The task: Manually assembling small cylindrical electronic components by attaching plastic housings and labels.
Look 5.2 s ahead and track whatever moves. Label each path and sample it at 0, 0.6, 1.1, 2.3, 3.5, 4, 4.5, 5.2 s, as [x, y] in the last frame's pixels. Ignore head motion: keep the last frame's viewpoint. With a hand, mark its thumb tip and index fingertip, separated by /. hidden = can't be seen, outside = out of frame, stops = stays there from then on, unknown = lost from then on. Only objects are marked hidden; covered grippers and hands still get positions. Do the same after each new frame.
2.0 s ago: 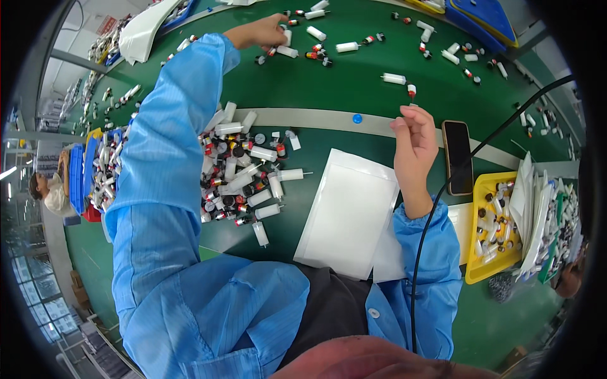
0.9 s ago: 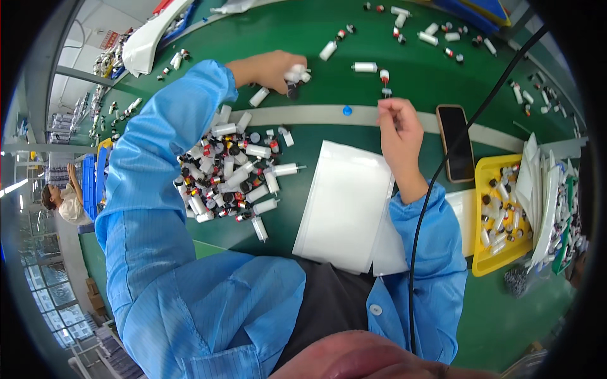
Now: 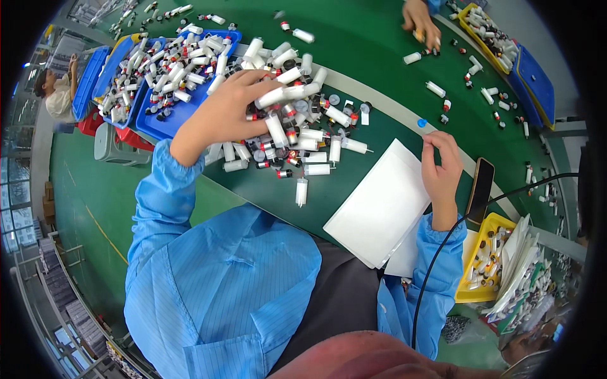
white cylindrical component: [303, 36] [294, 40] [289, 43] [285, 42] hidden hidden hidden hidden
white cylindrical component: hidden hidden hidden outside [236, 9] [241, 16] [227, 39] hidden
left hand: [263, 122]/[280, 84] [318, 35]/[330, 25] [280, 49]/[276, 48] outside [230, 18]/[227, 15] [243, 7]/[224, 25] [254, 54]/[253, 48] [419, 38]/[408, 27]
right hand: [430, 144]/[429, 139] [389, 183]/[398, 161] [395, 182]/[400, 166] unknown

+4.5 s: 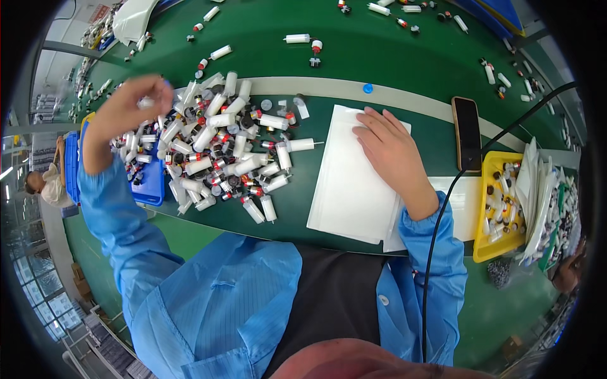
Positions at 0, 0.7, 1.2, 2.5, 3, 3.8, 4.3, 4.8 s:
white cylindrical component: hidden outside hidden [347, 52] [354, 61] [365, 73] [368, 76] [344, 87]
small white label: hidden hidden hidden [403, 70] [417, 71] [387, 99] [390, 99] [389, 86]
left hand: [173, 102]/[173, 96] [349, 0]/outside unknown
right hand: [367, 142]/[362, 133] [401, 126]/[404, 121] [408, 123]/[405, 115] [355, 112]/[399, 80] [387, 106]/[414, 82] [400, 102]/[397, 94] [395, 100]/[400, 94] [401, 91]/[393, 81]

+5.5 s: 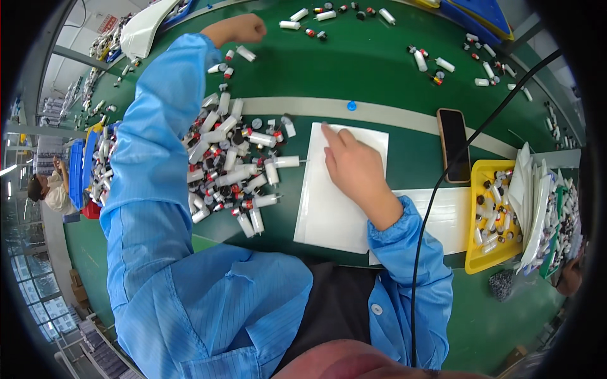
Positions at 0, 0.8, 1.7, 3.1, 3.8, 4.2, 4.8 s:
white cylindrical component: [289, 25] [286, 122] [322, 79] [330, 97] [296, 71] [268, 83] [268, 83]
white cylindrical component: hidden hidden hidden hidden [245, 25] [247, 21] [266, 39]
left hand: [254, 41]/[260, 33] [258, 13]/[293, 48] [329, 82]/[352, 92] [354, 120]/[367, 99] [268, 67]/[277, 50] [244, 25]/[240, 20] outside
right hand: [330, 152]/[328, 139] [328, 152]/[327, 145] [347, 132]/[367, 112] [364, 118]/[372, 108] [340, 152]/[341, 143] [334, 154]/[335, 145] [338, 150]/[342, 144]

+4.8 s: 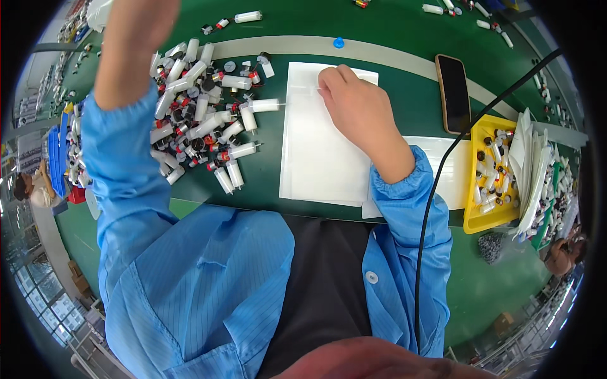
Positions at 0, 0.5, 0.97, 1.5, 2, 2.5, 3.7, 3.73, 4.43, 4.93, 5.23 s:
white cylindrical component: outside [288, 15] [302, 22] [307, 10] [322, 21] [309, 30] [216, 7] stops
white cylindrical component with yellow band: hidden hidden hidden hidden hidden hidden outside outside [313, 14] [317, 10] [328, 23]
small white label: hidden hidden [345, 28] [372, 32] [347, 55] [354, 55] hidden hidden hidden hidden hidden
small white label: hidden hidden hidden hidden hidden hidden hidden hidden [349, 34] [384, 32] [359, 51]
right hand: [325, 90]/[330, 84] [327, 75]/[333, 66] [325, 69]/[353, 44] [356, 58]/[380, 42] [359, 58]/[357, 57] [362, 57]/[362, 50] [324, 94]/[329, 86] [325, 94]/[329, 86] [334, 69]/[361, 46] [362, 59]/[387, 45] [372, 56]/[374, 44]

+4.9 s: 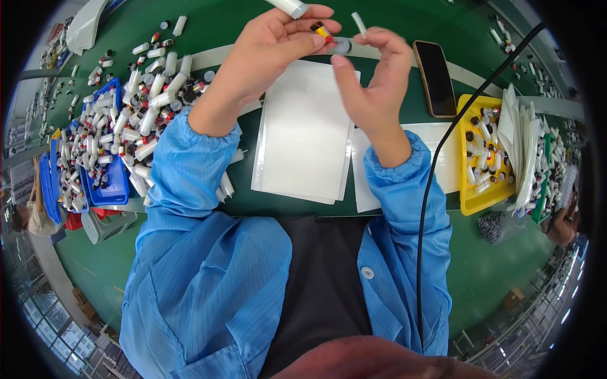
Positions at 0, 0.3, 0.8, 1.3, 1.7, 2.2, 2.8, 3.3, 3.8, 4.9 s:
white cylindrical component with yellow band: [288, 7] [300, 17] [306, 25] [270, 53] [198, 27] [198, 27] [198, 27] [198, 27] [198, 27] hidden
white cylindrical component with yellow band: hidden hidden hidden hidden hidden outside outside [309, 4] [318, 20] [283, 75]
small white label: [359, 24] [336, 45] [331, 49] hidden hidden hidden hidden hidden hidden hidden
small white label: hidden hidden hidden hidden hidden hidden [341, 27] [360, 37] [343, 44] hidden
left hand: [317, 37]/[327, 14] [330, 45]/[337, 22] [331, 54]/[343, 31] [242, 35]/[250, 7] outside outside [299, 7]/[340, 9] [329, 30]/[333, 8] [333, 40]/[343, 18] [274, 43]/[278, 12]
right hand: [340, 53]/[363, 36] [349, 49]/[350, 36] [341, 49]/[346, 37] [334, 66]/[329, 56] [323, 85]/[320, 79] [321, 90]/[323, 79] [332, 57]/[352, 37] [338, 55]/[366, 39] [361, 49]/[357, 38] [340, 52]/[333, 46]

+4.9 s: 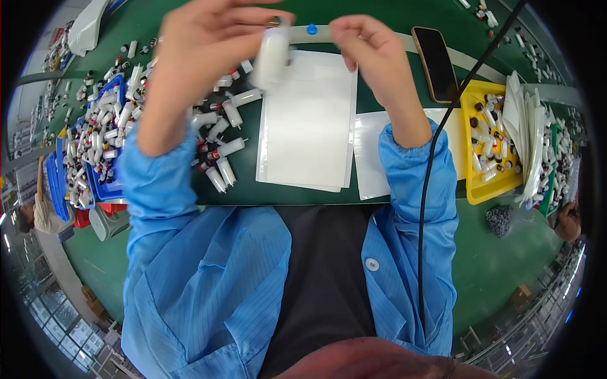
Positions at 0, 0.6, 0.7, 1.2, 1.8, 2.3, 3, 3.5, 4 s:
white cylindrical component with yellow band: [271, 59] [169, 37] stops
white cylindrical component: hidden outside outside [216, 11] outside outside [297, 11] [293, 11] [283, 98]
small white label: hidden hidden hidden hidden [334, 4] outside [317, 39] [320, 36] hidden
left hand: [266, 32]/[269, 3] outside outside outside [288, 0]/[323, 2] [313, 31]/[318, 4] [317, 36]/[326, 10] [317, 40]/[324, 13] [250, 63]/[254, 33]
right hand: [335, 39]/[328, 34] [328, 79]/[326, 73] [327, 81]/[327, 73] [326, 75]/[327, 63] [316, 51]/[337, 17] [320, 46]/[348, 12] [332, 38]/[331, 31] [333, 37]/[333, 29] [339, 52]/[334, 53]

